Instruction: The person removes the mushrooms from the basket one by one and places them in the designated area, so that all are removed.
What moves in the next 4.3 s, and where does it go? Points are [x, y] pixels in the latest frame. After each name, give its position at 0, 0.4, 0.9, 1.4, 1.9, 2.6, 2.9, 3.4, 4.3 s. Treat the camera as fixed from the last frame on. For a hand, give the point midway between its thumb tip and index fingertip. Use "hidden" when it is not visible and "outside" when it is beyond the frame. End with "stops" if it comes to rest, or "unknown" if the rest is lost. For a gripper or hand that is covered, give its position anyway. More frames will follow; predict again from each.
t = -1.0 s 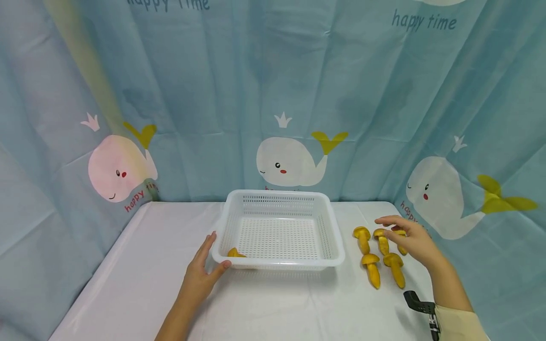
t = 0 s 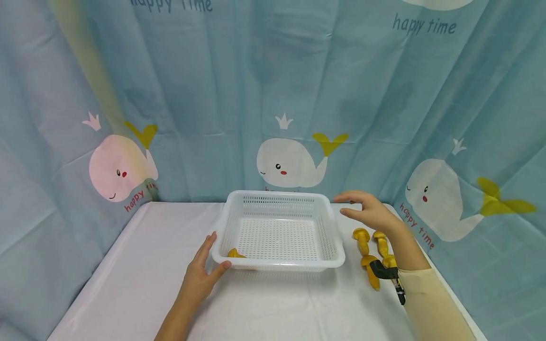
right hand: [332, 208] [309, 210] [287, 208] [263, 211] [240, 217] [228, 233] [229, 241] [229, 245] [229, 255]

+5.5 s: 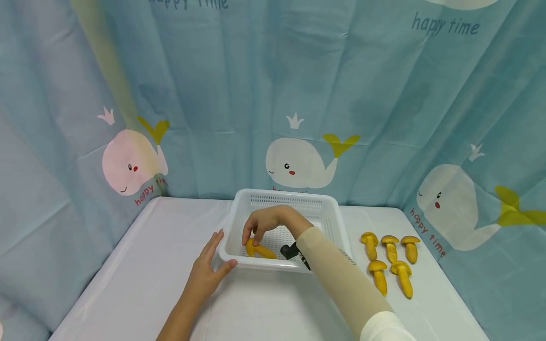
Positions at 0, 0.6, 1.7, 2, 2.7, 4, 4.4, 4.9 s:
yellow mushroom: [259, 250] [256, 238] [264, 234] [272, 234] [283, 244] [336, 262] [356, 260] [380, 259]
right hand: [242, 247] [240, 234] [252, 225] [260, 225] [275, 233] [334, 250] [355, 249] [381, 246]

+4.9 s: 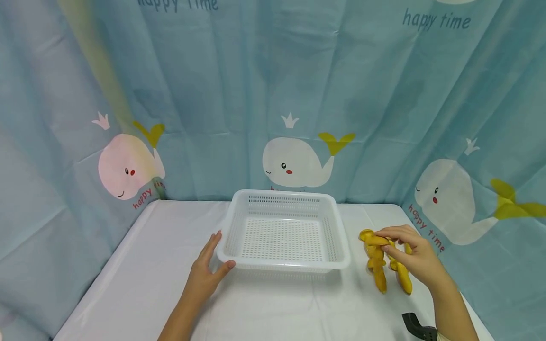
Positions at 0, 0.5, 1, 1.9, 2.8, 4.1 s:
yellow mushroom: [377, 256] [393, 255] [407, 256] [418, 266] [422, 273] [423, 275]
right hand: [378, 243] [393, 245] [405, 245] [416, 254] [421, 261] [416, 261]

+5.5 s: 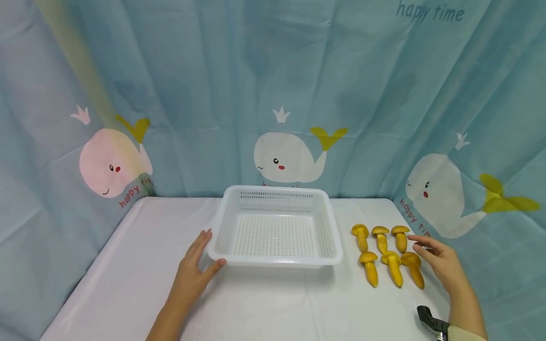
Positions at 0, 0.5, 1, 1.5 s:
right hand: [409, 243] [405, 237] [395, 231] [386, 228]

